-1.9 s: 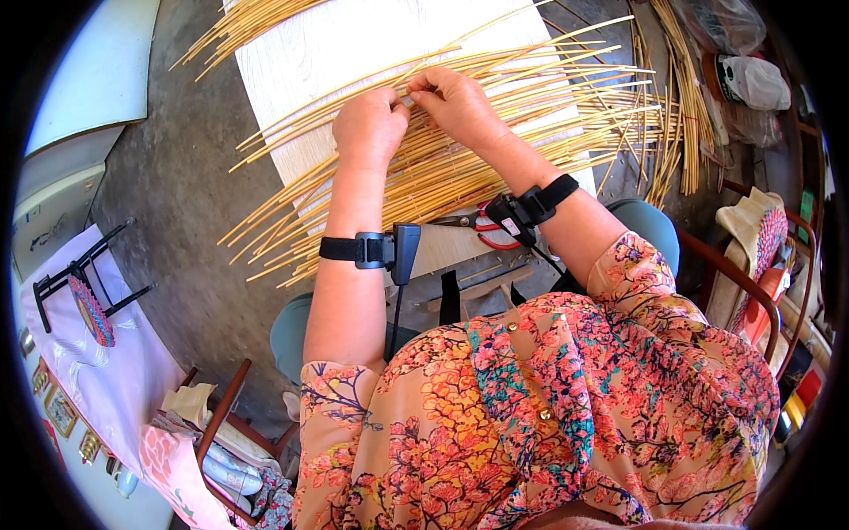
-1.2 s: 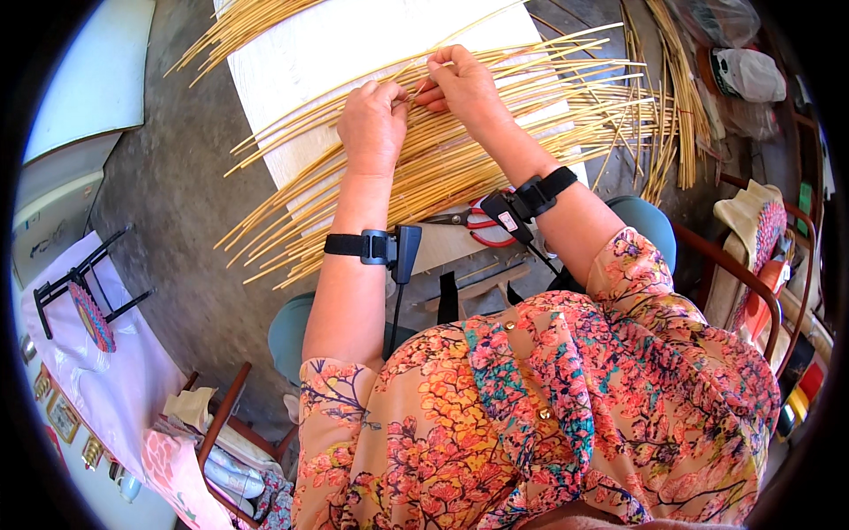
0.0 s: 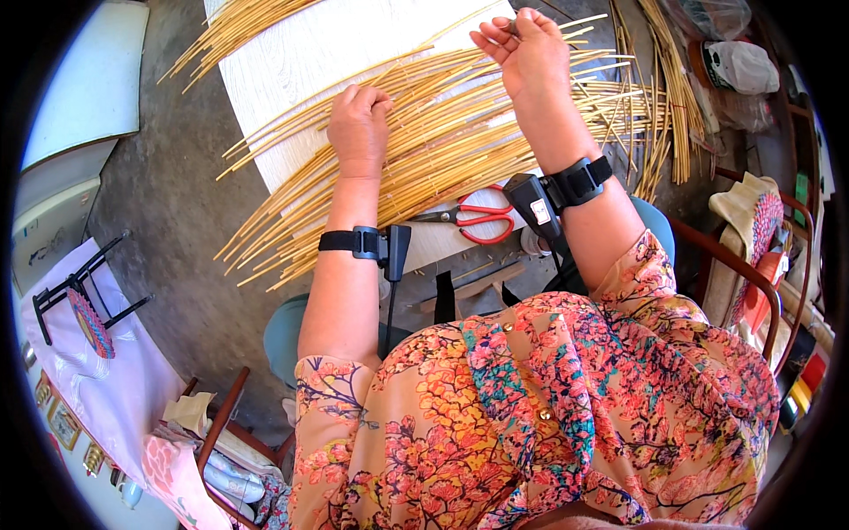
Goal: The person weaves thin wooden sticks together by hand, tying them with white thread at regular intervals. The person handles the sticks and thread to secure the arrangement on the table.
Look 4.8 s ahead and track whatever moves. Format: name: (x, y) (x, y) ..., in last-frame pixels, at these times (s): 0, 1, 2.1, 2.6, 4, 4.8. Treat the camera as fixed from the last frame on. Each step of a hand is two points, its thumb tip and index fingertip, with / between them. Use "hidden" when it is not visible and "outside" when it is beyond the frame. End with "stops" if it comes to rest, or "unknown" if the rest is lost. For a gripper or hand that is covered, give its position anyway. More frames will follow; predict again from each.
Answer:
needle with white thread: (509, 28) (485, 3) (402, 101) (402, 99) (396, 112) (395, 113)
left hand: (388, 99)/(384, 100) (381, 107)/(381, 106) (370, 106)/(368, 102) (367, 111)/(367, 101) (374, 102)/(370, 102) (375, 102)/(371, 106)
right hand: (526, 10)/(518, 11) outside (406, 109)/(406, 116) (410, 120)/(411, 130) (405, 123)/(405, 126) (401, 124)/(402, 128)

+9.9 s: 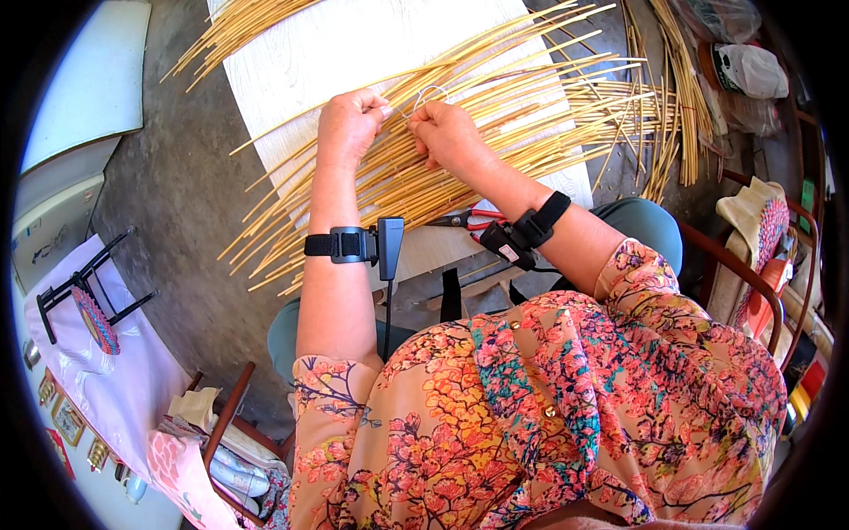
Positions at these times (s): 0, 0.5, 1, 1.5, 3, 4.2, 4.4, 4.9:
needle with white thread: (406, 115) (406, 115) (408, 94) (395, 95) (426, 31) (442, 18) (406, 79) (395, 85)
left hand: (385, 111)/(386, 110) (388, 112)/(388, 110) (388, 111)/(386, 107) (405, 104)/(392, 101) (401, 108)/(399, 103) (398, 84)/(391, 105) (406, 100)/(402, 115) (375, 98)/(374, 105)
right hand: (412, 122)/(413, 131) (408, 120)/(410, 129) (408, 97)/(411, 100) (402, 94)/(403, 88) (445, 11)/(442, 15) outside/(457, 11) (412, 45)/(407, 50) (417, 82)/(409, 78)

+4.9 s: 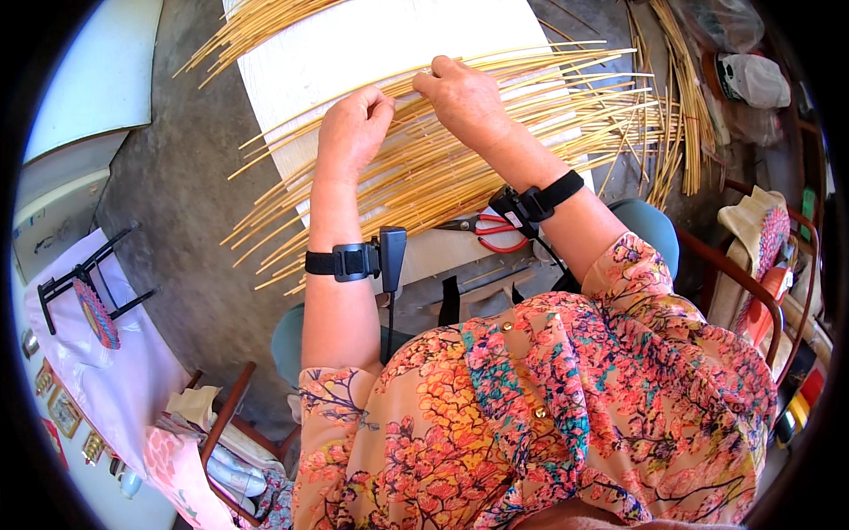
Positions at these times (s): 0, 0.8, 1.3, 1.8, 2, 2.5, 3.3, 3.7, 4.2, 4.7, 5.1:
needle with white thread: (409, 90) (409, 89) (431, 82) (431, 80) (431, 81) (495, 50) (479, 23) (487, 29) (453, 61) (427, 108) (420, 109)
left hand: (389, 102)/(387, 109) (392, 108)/(388, 113) (395, 104)/(385, 105) (393, 98)/(397, 86) (409, 105)/(411, 98) (405, 104)/(408, 102) (396, 105)/(400, 98) (386, 103)/(387, 95) (392, 107)/(390, 100) (384, 111)/(383, 106) (375, 115)/(377, 104)
right hand: (430, 88)/(422, 84) (413, 85)/(414, 84) (438, 60)/(438, 64) (437, 64)/(436, 66) (436, 65)/(436, 67) (507, 31)/(499, 37) (491, 8)/(486, 14) (494, 8)/(488, 12) (454, 45)/(448, 57) (427, 109)/(428, 114) (427, 120)/(425, 124)

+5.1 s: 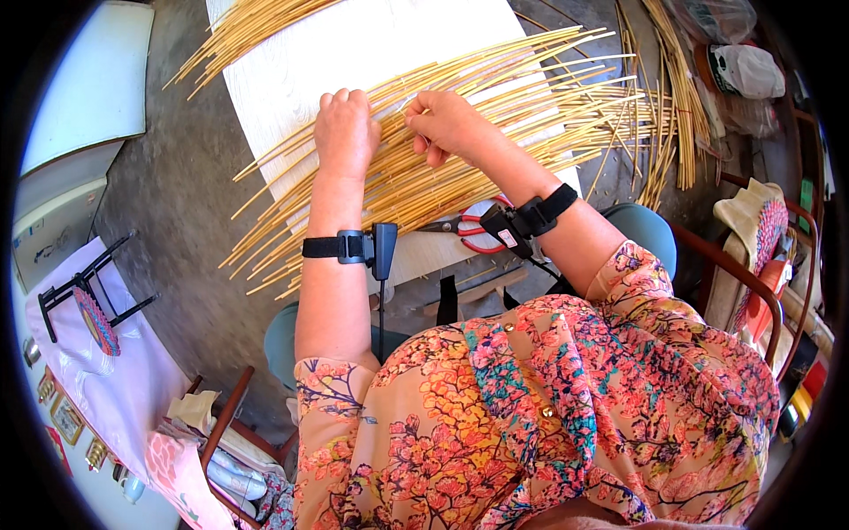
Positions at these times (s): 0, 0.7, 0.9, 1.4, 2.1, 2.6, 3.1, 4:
left hand: (361, 118)/(363, 108) (375, 110)/(368, 104) (378, 106)/(371, 103) stops

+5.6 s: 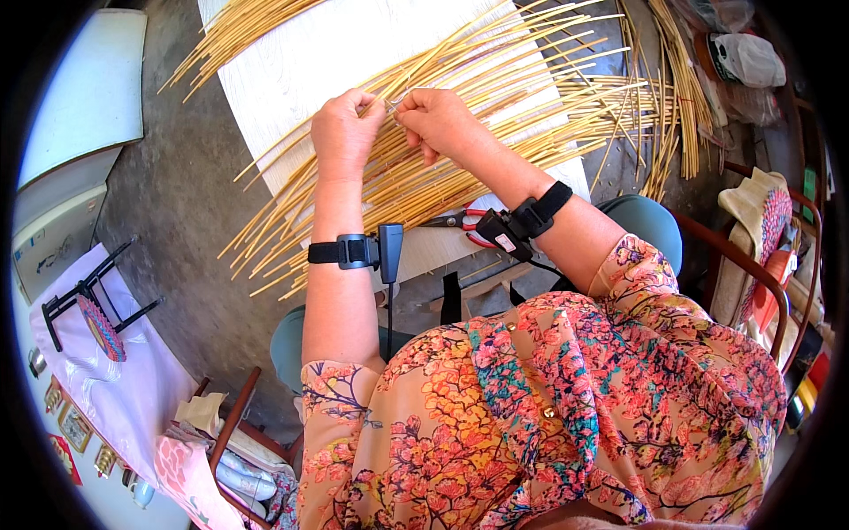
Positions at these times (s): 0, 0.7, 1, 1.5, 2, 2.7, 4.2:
needle with white thread: (393, 106) (393, 104) (394, 103) (393, 102) (393, 102) (390, 101) (397, 74)
right hand: (404, 117)/(400, 123) (397, 111)/(399, 118) (398, 109)/(400, 117) (395, 109)/(399, 118) (395, 108)/(398, 117) (395, 111)/(396, 116) (406, 74)/(408, 69)

